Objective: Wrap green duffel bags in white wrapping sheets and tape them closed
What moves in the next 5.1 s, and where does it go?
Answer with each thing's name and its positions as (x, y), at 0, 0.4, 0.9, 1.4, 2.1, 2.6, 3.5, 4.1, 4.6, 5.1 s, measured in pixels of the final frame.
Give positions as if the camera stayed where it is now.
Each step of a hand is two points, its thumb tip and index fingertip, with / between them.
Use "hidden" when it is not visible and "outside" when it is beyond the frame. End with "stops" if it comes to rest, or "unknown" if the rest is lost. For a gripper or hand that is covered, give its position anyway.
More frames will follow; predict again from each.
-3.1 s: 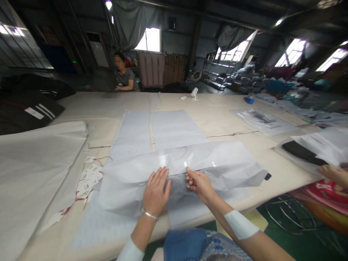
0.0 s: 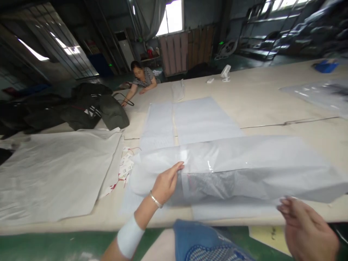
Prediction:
duffel bag wrapped in white sheet: (228, 173) (200, 170) (194, 167) (191, 168) (193, 170) (205, 173) (238, 182) (229, 174) (232, 178) (234, 179)
left hand: (176, 174)/(183, 163) (170, 173)/(181, 158) (170, 170)/(181, 155) (174, 169)/(184, 169) (172, 170)/(184, 171) (171, 169)/(184, 170) (176, 192)/(175, 180) (186, 197)/(186, 192) (184, 193)/(187, 186) (189, 195)/(192, 190)

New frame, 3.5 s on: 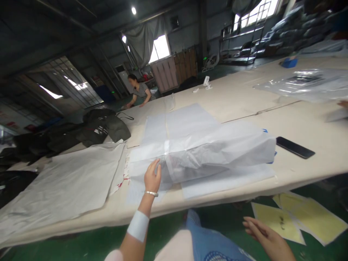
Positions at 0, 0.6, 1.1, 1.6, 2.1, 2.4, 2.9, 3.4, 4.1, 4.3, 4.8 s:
left hand: (159, 165)/(160, 160) (172, 176)/(174, 174) (168, 170)/(172, 167) (172, 171)/(175, 168) (171, 171)/(176, 168) (172, 170)/(176, 168) (175, 172)/(177, 169) (176, 172)/(179, 170) (177, 172)/(180, 170) (175, 173)/(177, 171) (169, 172)/(170, 171)
right hand: (249, 224)/(244, 220) (223, 195)/(222, 194) (220, 198)/(219, 197) (221, 198)/(219, 198) (222, 197)/(220, 198) (222, 197)/(220, 197) (220, 197)/(218, 197) (194, 183)/(194, 171) (190, 183)/(189, 174) (191, 181)/(190, 174) (192, 183)/(190, 179)

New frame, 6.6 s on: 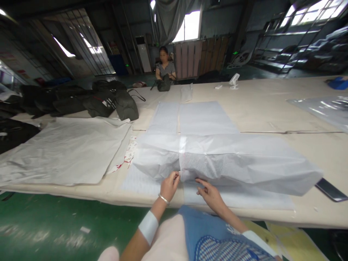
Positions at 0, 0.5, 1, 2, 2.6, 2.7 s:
duffel bag wrapped in white sheet: (220, 160) (220, 161) (220, 161) (212, 154) stops
left hand: (179, 177)/(180, 176) (179, 178)/(179, 176) (175, 175)/(176, 174) (168, 182)/(171, 175) (174, 172)/(173, 165) (163, 163)/(159, 154)
right hand: (198, 187)/(196, 180) (195, 190)/(192, 183) (194, 190)/(191, 184) (215, 190)/(212, 186) (260, 171)/(267, 161) (282, 169)/(303, 160)

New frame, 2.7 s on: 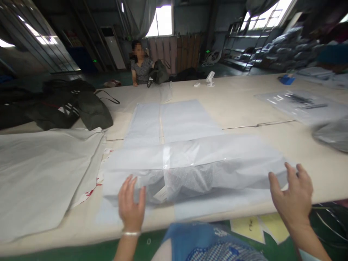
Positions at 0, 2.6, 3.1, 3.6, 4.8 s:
duffel bag wrapped in white sheet: (198, 173) hidden (259, 117) stops
white wrapping sheet: hidden (187, 115) (186, 116) (194, 147) (183, 166)

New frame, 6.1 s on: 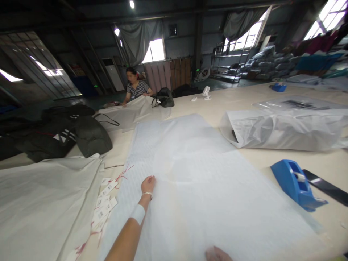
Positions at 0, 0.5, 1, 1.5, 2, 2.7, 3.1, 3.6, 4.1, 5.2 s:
white wrapping sheet: (209, 181) (202, 180) (198, 179) (192, 169) (192, 169) (195, 178) (194, 180) (181, 170) (187, 169) (184, 178)
left hand: (153, 177)/(154, 177) (143, 181)/(144, 181) (149, 181)/(142, 171) (170, 228)/(170, 215) outside/(174, 243) outside (177, 260)/(175, 245) (176, 257)/(176, 235) (175, 253)/(174, 232) (174, 253)/(173, 233)

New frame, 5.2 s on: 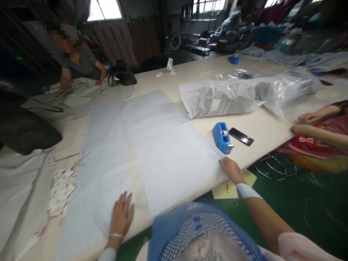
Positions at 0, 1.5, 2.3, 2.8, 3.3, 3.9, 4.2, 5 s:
left hand: (131, 206)/(131, 194) (131, 207)/(129, 195) (136, 214)/(134, 201) (137, 215)/(136, 201) unknown

